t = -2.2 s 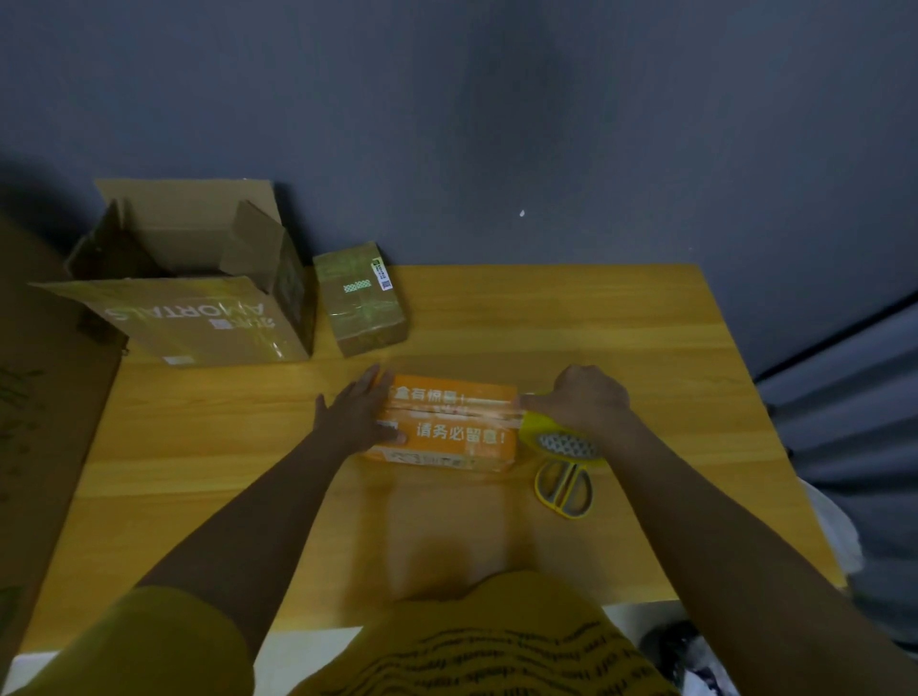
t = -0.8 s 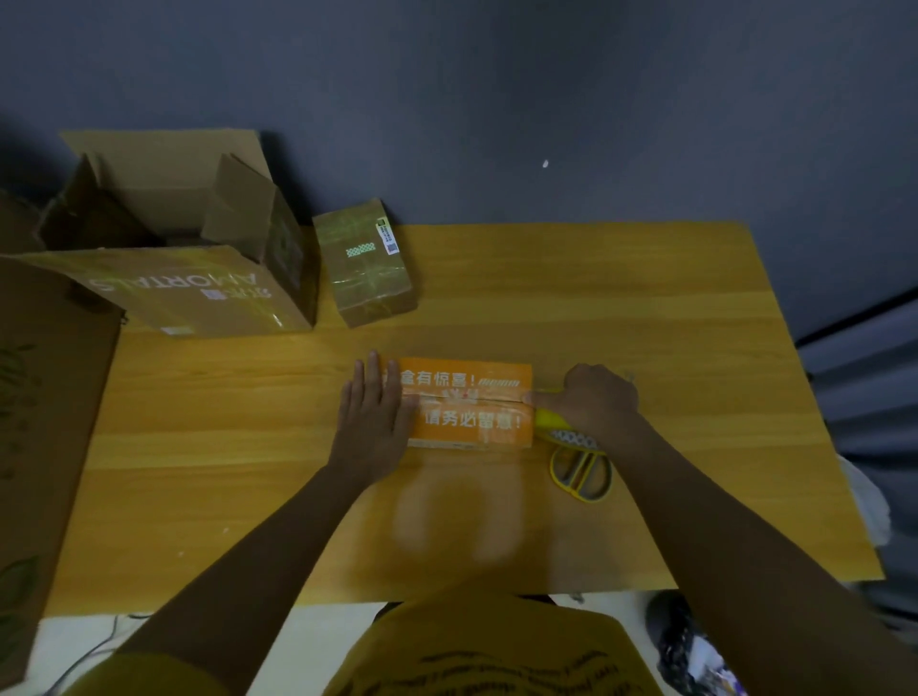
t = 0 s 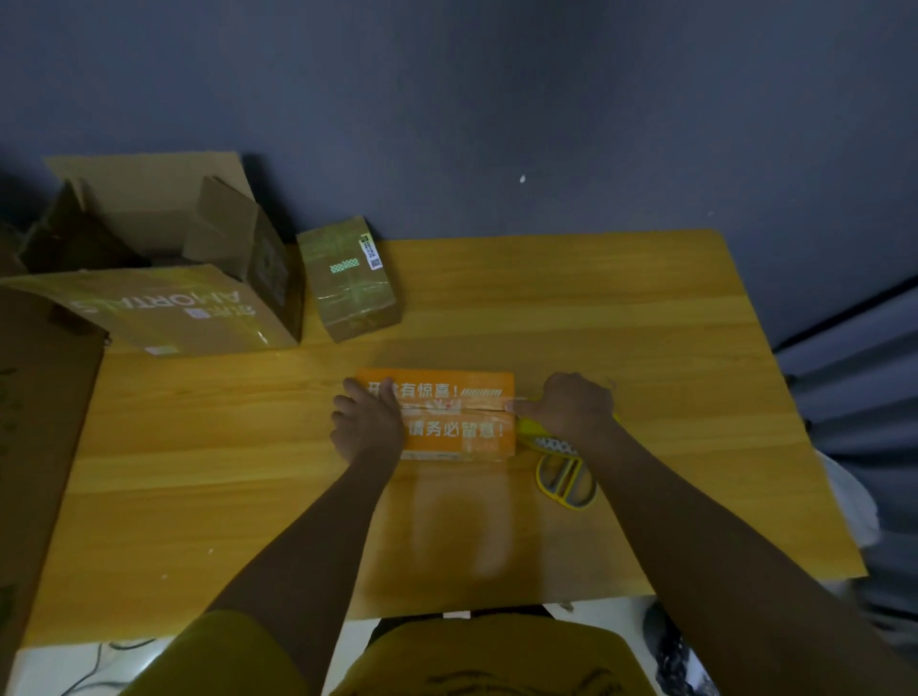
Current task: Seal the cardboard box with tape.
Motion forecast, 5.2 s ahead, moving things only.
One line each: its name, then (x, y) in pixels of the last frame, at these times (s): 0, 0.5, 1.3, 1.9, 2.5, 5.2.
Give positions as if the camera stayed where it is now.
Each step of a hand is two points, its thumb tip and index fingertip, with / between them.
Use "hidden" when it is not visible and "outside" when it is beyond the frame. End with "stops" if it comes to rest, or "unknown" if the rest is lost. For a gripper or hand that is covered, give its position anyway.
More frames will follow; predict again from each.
orange cardboard box: (432, 415) (433, 411) (402, 403) (335, 410) (334, 413) (324, 405)
yellow tape roll: (556, 433) (563, 431) (546, 424) (513, 422) (527, 422) (515, 425)
yellow-handled scissors: (568, 474) (568, 474) (568, 474) (568, 474) (578, 452) (487, 373)
left hand: (386, 382)/(344, 385) (456, 401)/(439, 373) (461, 399)/(452, 373) (390, 394)/(381, 362) (509, 412)/(505, 382) (420, 483)/(418, 419)
right hand: (503, 401)/(553, 403) (504, 401)/(553, 411) (535, 408)/(542, 424) (484, 395)/(503, 392) (563, 457)/(589, 452) (487, 367)/(495, 352)

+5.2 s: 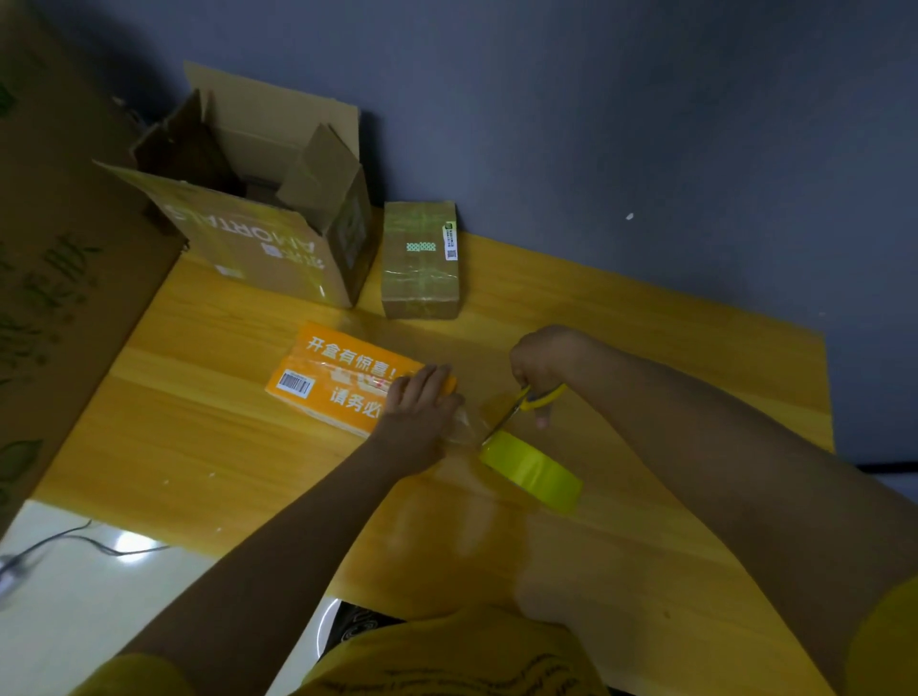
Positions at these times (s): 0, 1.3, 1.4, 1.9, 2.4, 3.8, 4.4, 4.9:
orange cardboard box: (359, 383) (356, 393) (355, 393) (351, 412) (353, 419) (326, 417) stops
yellow-handled scissors: (525, 402) (581, 411) (572, 415) stops
left hand: (423, 490)/(442, 425) (474, 409)/(485, 412) (471, 406)/(486, 410) (465, 391)/(493, 393) (419, 466)/(412, 361) (400, 462)/(401, 357) (366, 389)/(353, 367) (300, 395)/(247, 369)
right hand: (528, 400)/(542, 386) (545, 398)/(540, 380) (490, 411)/(500, 379) (479, 409)/(517, 380) (492, 401)/(507, 381) (417, 391)/(435, 389) (408, 392)/(428, 359) (337, 428)/(354, 381)

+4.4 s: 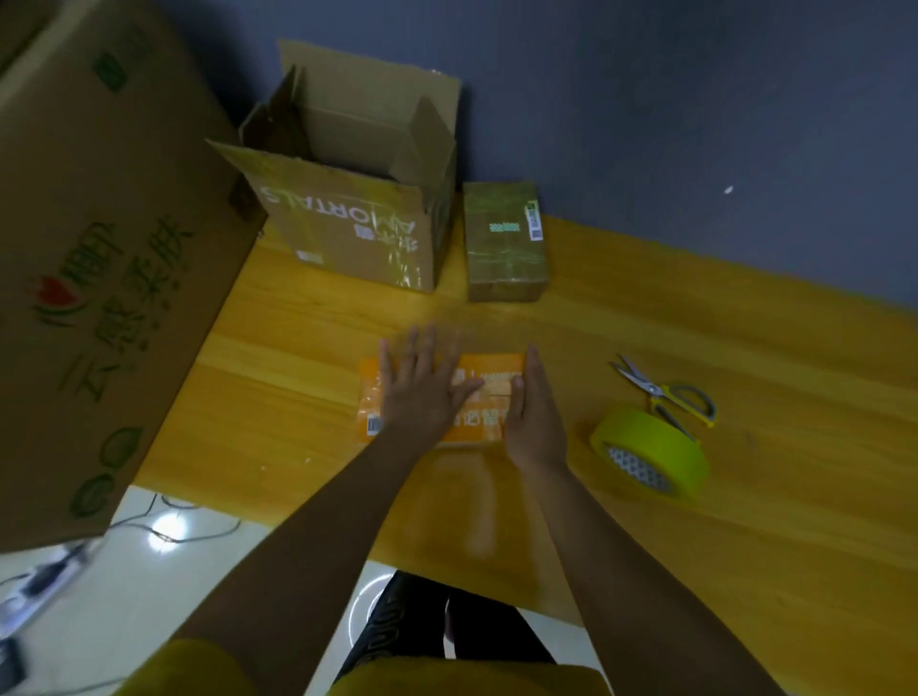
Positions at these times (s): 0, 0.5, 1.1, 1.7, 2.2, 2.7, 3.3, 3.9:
orange cardboard box: (445, 400) (443, 403) (445, 403) (448, 399) (473, 390) (486, 414) stops
yellow tape roll: (648, 453) (648, 453) (648, 453) (645, 449) (653, 424) outside outside outside
left hand: (476, 371)/(450, 351) (406, 379)/(345, 353) (409, 379)/(359, 350) (506, 441)/(513, 361) (587, 370)/(568, 319) (873, 82)/(835, 57) outside outside
right hand: (517, 374)/(531, 341) (452, 411)/(458, 365) (507, 376)/(508, 382) (608, 440)/(655, 395) (648, 444)/(682, 408) (844, 212)/outside outside (833, 129)/outside

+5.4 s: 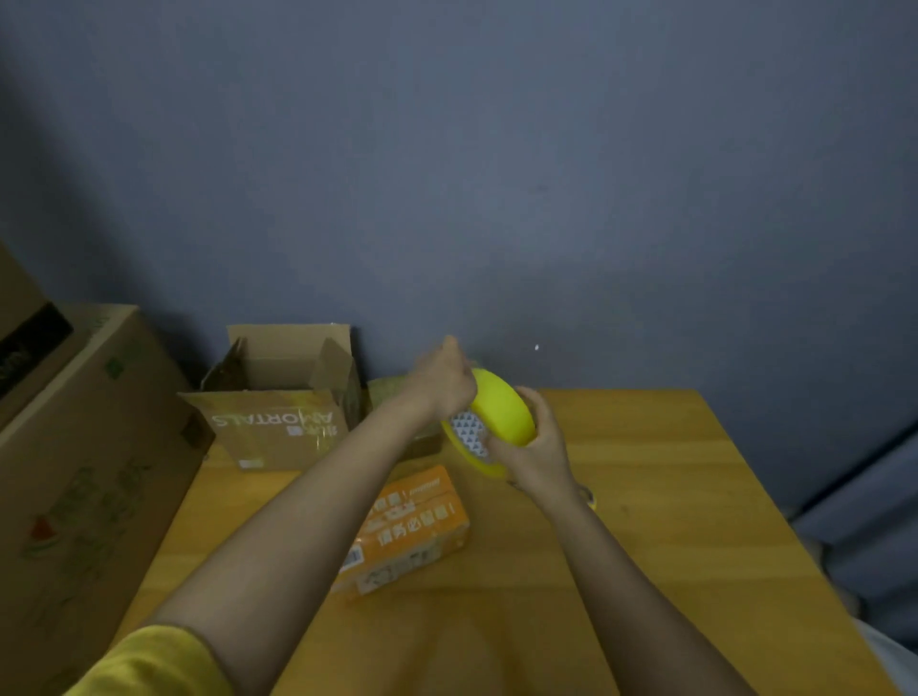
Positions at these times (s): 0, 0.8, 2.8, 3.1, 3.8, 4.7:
orange cardboard box: (403, 531) (403, 531) hidden (396, 530) (395, 516) (382, 546)
yellow tape roll: (488, 422) (511, 568) (457, 573) (456, 573) (452, 567) (474, 545)
left hand: (469, 361)/(459, 365) (431, 463)/(425, 468) unknown
right hand: (479, 439)/(502, 394) (493, 500)/(506, 515) (445, 520)/(473, 533) (444, 520)/(473, 535) (449, 559)/(455, 574) (439, 495)/(482, 517)

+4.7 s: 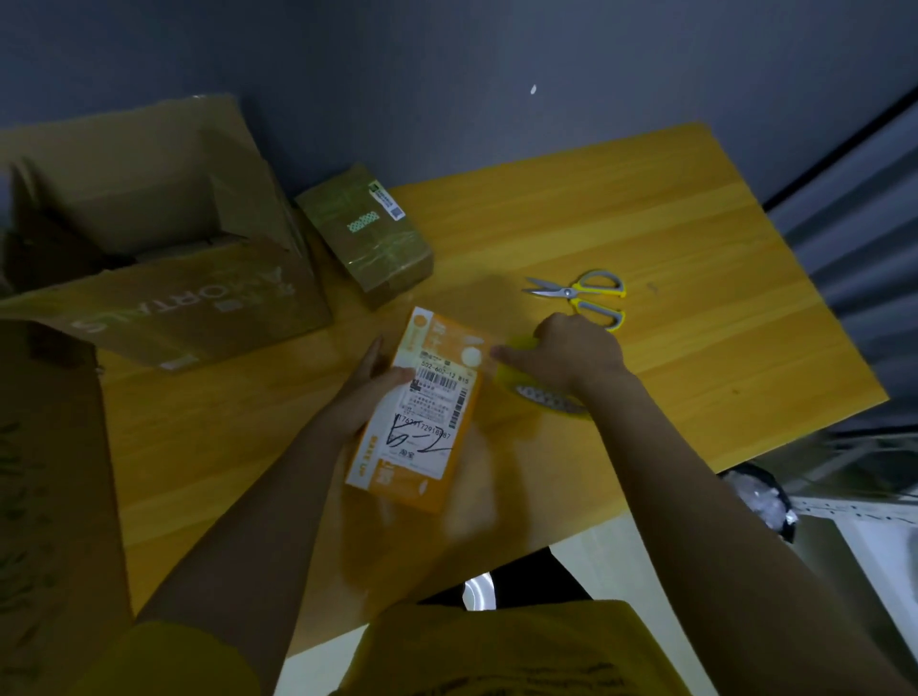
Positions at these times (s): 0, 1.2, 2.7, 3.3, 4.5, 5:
orange cardboard box: (419, 408) (433, 417) (440, 406) (421, 386) (389, 378) (399, 369)
yellow tape roll: (548, 385) (535, 422) (501, 353) (563, 421) (455, 317) (550, 401)
left hand: (418, 369)/(381, 330) (458, 386)/(418, 315) (455, 391)/(400, 349) (461, 416)/(387, 341) (451, 395)/(357, 344) (445, 395)/(359, 331)
right hand: (491, 340)/(540, 347) (499, 383)/(533, 375) (467, 316)/(480, 341) (526, 373)/(576, 389) (447, 349)/(445, 277) (517, 401)/(521, 357)

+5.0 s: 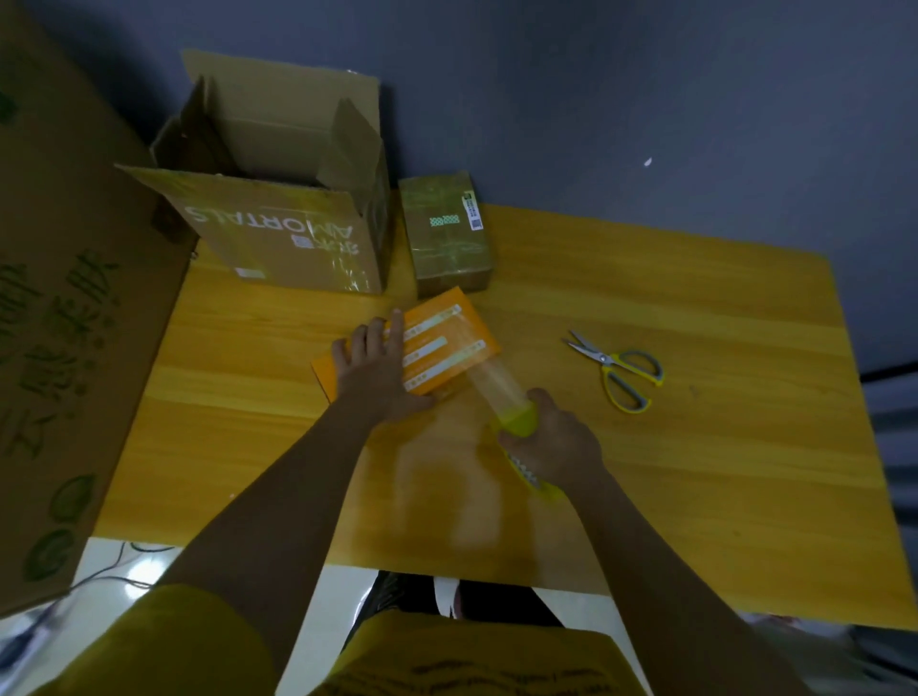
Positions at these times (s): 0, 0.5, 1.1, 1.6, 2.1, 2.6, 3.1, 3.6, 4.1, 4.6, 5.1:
orange cardboard box: (410, 353) (426, 387) (420, 365) (417, 364) (420, 371) (422, 385) (427, 374) (422, 359) (431, 370) stops
yellow tape roll: (531, 445) (523, 424) (512, 391) (535, 467) (536, 450) (507, 380) (547, 478) (551, 485) (553, 473) (550, 476) (558, 484)
yellow-handled scissors: (615, 366) (615, 366) (615, 366) (615, 366) (615, 366) (615, 366) (615, 366) (615, 366) (615, 363) (584, 382) (604, 413)
left hand: (440, 395)/(394, 307) (456, 381)/(397, 323) (458, 383)/(427, 330) (443, 401)/(415, 318) (455, 393)/(419, 316) (450, 373)/(425, 330) (467, 409)/(420, 324) (452, 404)/(428, 316) (532, 424)/(473, 404) (540, 443)/(469, 418) (551, 453)/(505, 435)
right hand: (500, 429)/(525, 393) (502, 408)/(523, 383) (490, 390)/(524, 316) (509, 449)/(535, 394) (515, 452)/(544, 417) (488, 387)/(515, 335) (517, 465)/(552, 423) (527, 437)/(557, 407) (610, 400)/(636, 359) (590, 392)/(595, 388) (593, 447)/(630, 433)

